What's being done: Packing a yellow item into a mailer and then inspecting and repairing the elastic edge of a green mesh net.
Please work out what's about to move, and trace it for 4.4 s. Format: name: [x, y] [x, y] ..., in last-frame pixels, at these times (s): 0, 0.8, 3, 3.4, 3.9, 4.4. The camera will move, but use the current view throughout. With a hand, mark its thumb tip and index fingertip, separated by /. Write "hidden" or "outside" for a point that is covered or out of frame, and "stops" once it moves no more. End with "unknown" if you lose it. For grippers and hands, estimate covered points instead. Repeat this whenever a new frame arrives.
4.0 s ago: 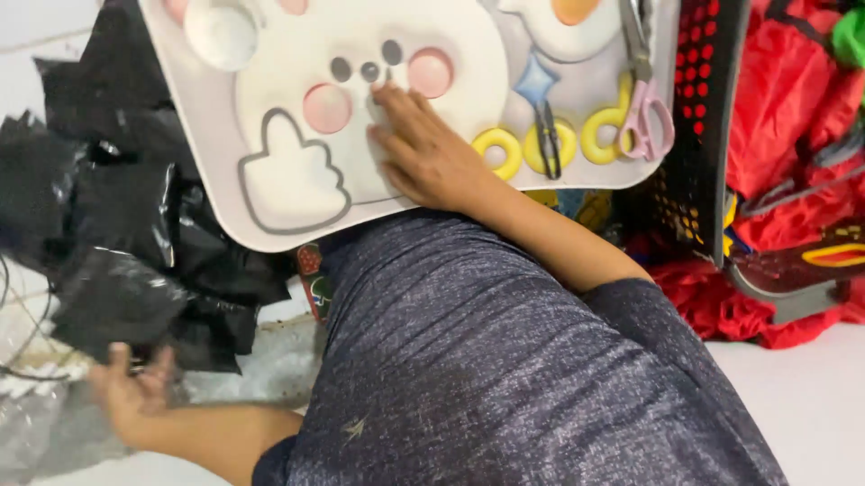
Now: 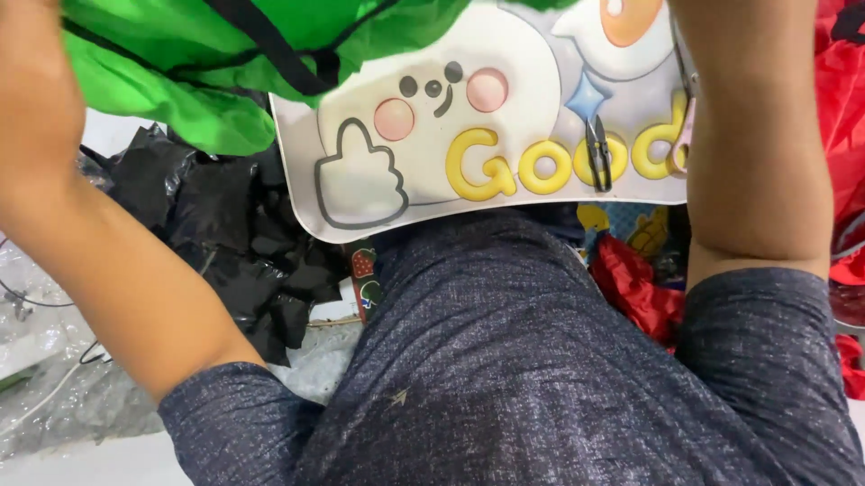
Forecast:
green fabric cover with black elastic edge: [257, 47] [332, 62] [261, 74] [399, 97] [409, 74] [431, 92]
left hand: [111, 8]/[107, 15] [119, 39]/[121, 31] [221, 52]/[220, 38] [224, 82]/[221, 45] unknown
right hand: [764, 2]/outside [513, 111]/[514, 74] [632, 87]/[590, 54] [601, 118]/[572, 91] [571, 75]/[571, 47] [549, 116]/[531, 113]

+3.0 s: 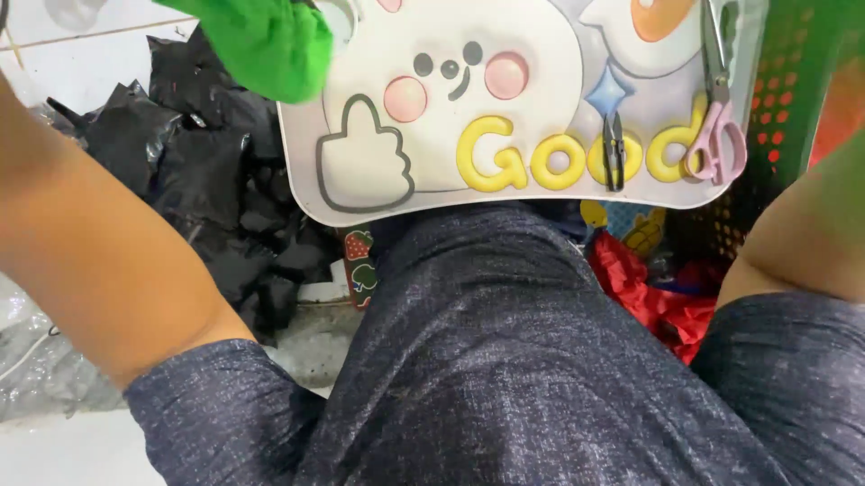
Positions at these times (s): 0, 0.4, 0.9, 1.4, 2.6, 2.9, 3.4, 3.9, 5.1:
green fabric cover with black elastic edge: [270, 40] [418, 77] [430, 53] [448, 75] [444, 88] [402, 101] [463, 129] [476, 127] [453, 124]
left hand: [227, 13]/outside [229, 47]/[227, 5] unknown
right hand: [659, 85]/[618, 46] [623, 115]/[597, 84] [601, 68]/[604, 37] [569, 109]/[551, 104] [548, 116]/[562, 101] [502, 153]/[509, 135] [497, 133]/[543, 109] [565, 76]/[561, 76] [514, 168]/[510, 156]

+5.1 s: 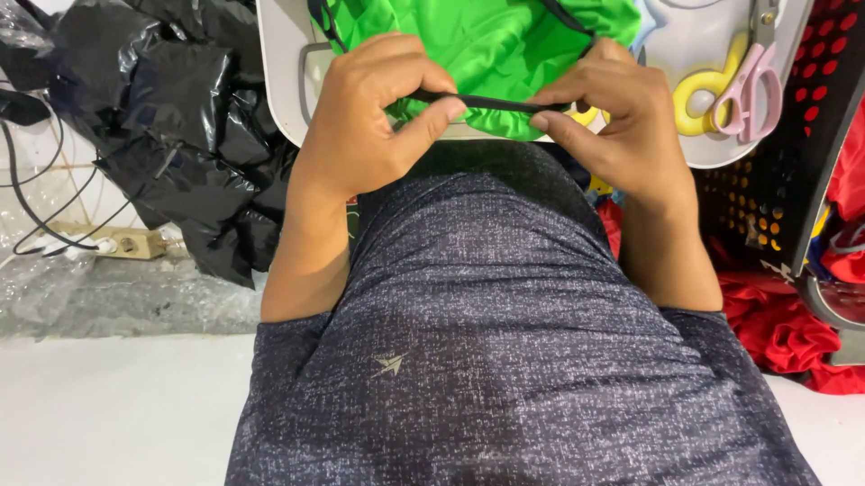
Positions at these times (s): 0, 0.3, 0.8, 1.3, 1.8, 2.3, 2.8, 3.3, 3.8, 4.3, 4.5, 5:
green fabric cover with black elastic edge: [480, 54] [462, 58] [454, 65] [463, 65] [465, 69] [459, 74] [483, 71] [439, 79] [440, 75] [441, 76] [440, 72] [430, 70]
left hand: [458, 107]/[445, 101] [417, 111]/[402, 107] [395, 96]/[405, 106] [424, 100]/[425, 105] [383, 99]/[385, 120] [386, 104]/[380, 125] [450, 119]/[467, 67] [452, 128]/[440, 159] [406, 121]/[377, 160] [414, 120]/[392, 159] [471, 136]/[469, 139] [478, 154]/[477, 145]
right hand: [540, 118]/[538, 103] [583, 94]/[597, 90] [625, 77]/[633, 79] [564, 90]/[573, 102] [642, 82]/[637, 120] [650, 90]/[645, 127] [520, 124]/[533, 118] [544, 131]/[543, 135] [574, 112]/[587, 125] [585, 104]/[596, 119] [564, 112]/[585, 128] [551, 113]/[568, 122]

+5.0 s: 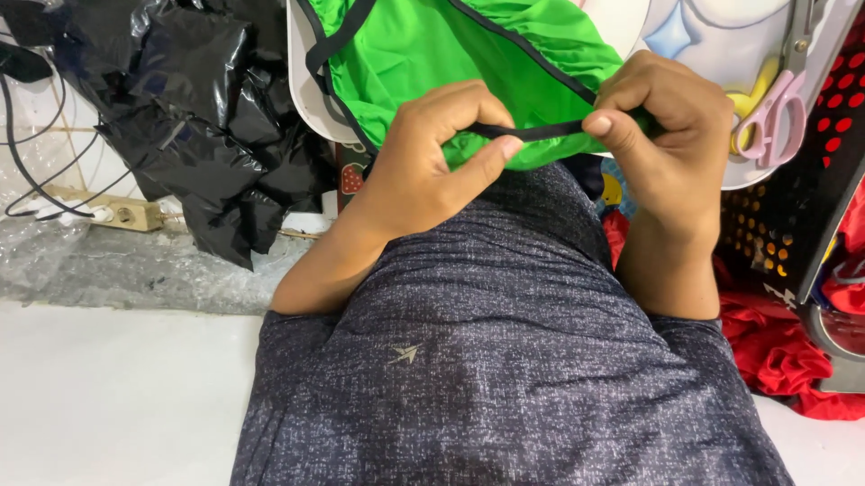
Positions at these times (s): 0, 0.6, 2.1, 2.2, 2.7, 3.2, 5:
green fabric cover with black elastic edge: [466, 65] [477, 67] [470, 77] [470, 76] [470, 77] [515, 82] [489, 45]
left hand: [508, 153]/[508, 144] [465, 147]/[463, 140] [311, 79]/[305, 109] [305, 78]/[299, 109] [345, 89]/[322, 80] [475, 84]/[487, 18] unknown
right hand: [581, 119]/[597, 129] [621, 118]/[632, 131] [750, 94]/[733, 117] [753, 94]/[733, 117] [682, 97]/[700, 106] [564, 106]/[573, 111] [701, 66]/[719, 43]

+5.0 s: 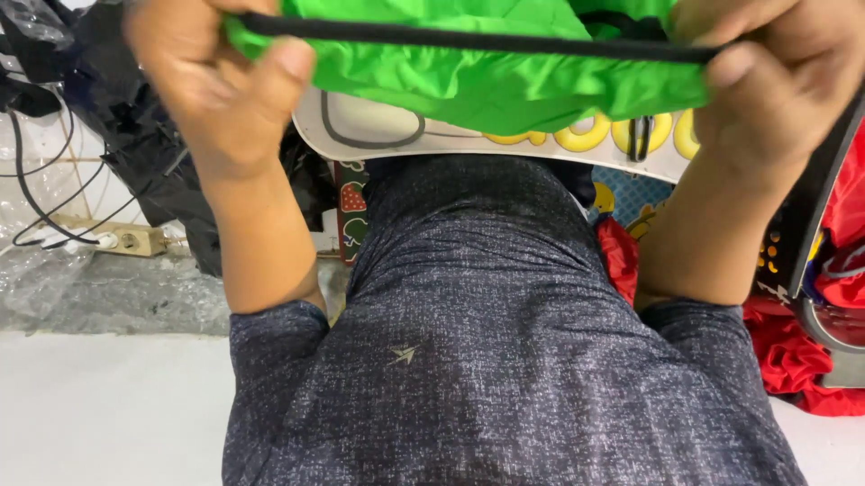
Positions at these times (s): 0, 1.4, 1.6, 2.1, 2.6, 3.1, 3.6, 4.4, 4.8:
green fabric cover with black elastic edge: [473, 57] [454, 72] [459, 71] [470, 81] [466, 85] [458, 98] [452, 97] [451, 96] [440, 84]
right hand: [678, 69]/[694, 46] [676, 76]/[672, 117] [643, 74]/[648, 103] [522, 99]/[524, 103] [527, 109]/[510, 121] [549, 128]/[543, 108] [567, 120]/[568, 103] [535, 110]/[541, 100] [499, 97]/[508, 105]

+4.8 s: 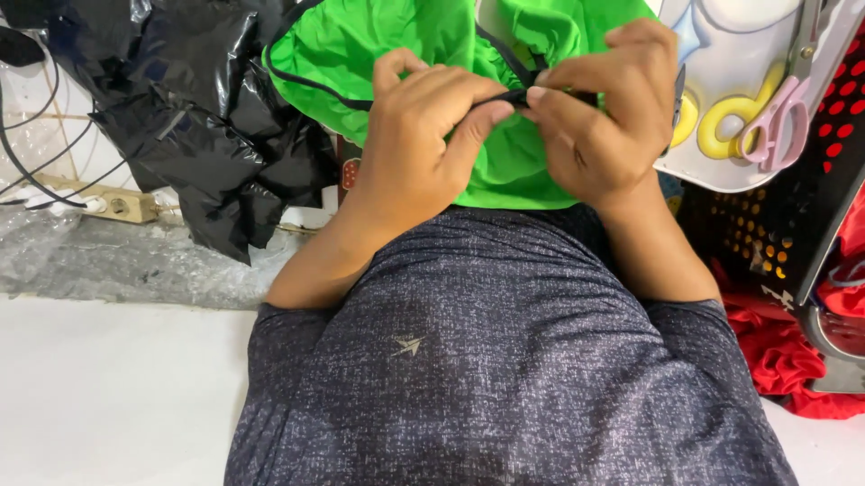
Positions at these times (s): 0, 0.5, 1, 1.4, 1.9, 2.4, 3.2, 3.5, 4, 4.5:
green fabric cover with black elastic edge: [466, 68] [469, 81] [464, 77] [496, 61] [475, 88] [468, 85] [462, 79] stops
small black thread snips: [679, 94] [679, 94] [679, 94] [679, 94] [679, 94] [728, 93] [568, 126] stops
left hand: [509, 109]/[504, 103] [472, 88]/[482, 109] [504, 131]/[504, 128] [506, 125]/[501, 129] [498, 99]/[512, 94] [510, 105]/[523, 88] [523, 124]/[532, 107] stops
right hand: [525, 86]/[535, 95] [496, 130]/[504, 125] [522, 108]/[524, 101] [533, 101]/[540, 92] [678, 96]/[722, 80] [717, 115]/[729, 93] [555, 142]/[566, 113] [554, 140]/[568, 117] stops

